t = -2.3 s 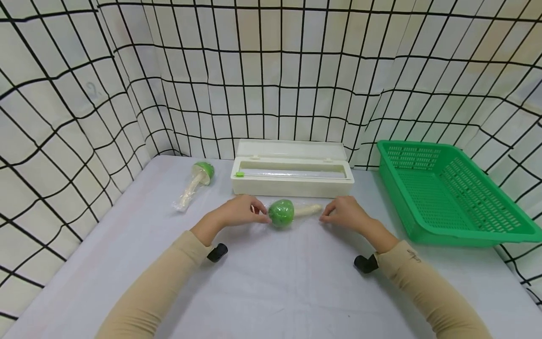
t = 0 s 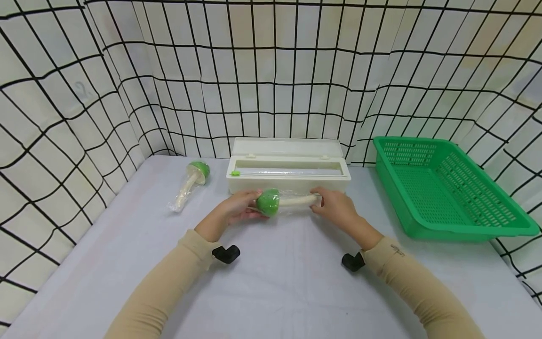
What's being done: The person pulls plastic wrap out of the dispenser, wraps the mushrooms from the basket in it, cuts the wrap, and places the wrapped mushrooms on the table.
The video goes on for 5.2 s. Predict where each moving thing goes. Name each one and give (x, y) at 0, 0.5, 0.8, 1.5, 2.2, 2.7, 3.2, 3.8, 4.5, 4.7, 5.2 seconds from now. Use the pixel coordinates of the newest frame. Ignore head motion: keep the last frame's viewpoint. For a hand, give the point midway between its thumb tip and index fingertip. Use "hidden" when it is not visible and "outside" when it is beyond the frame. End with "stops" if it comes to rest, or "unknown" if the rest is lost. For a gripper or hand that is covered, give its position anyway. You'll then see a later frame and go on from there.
right hand: (301, 200) (296, 202) (297, 207) (296, 218) stops

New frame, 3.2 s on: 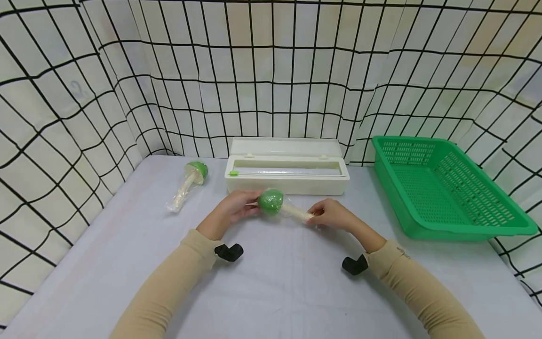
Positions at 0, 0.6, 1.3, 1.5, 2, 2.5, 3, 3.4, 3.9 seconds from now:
green-capped toy mushroom in plastic wrap: (279, 205) (279, 207) (278, 210) (278, 210) (276, 209) (275, 212) stops
left hand: (253, 193) (251, 198) (251, 197) (253, 198) (252, 197) (254, 197) (253, 202) stops

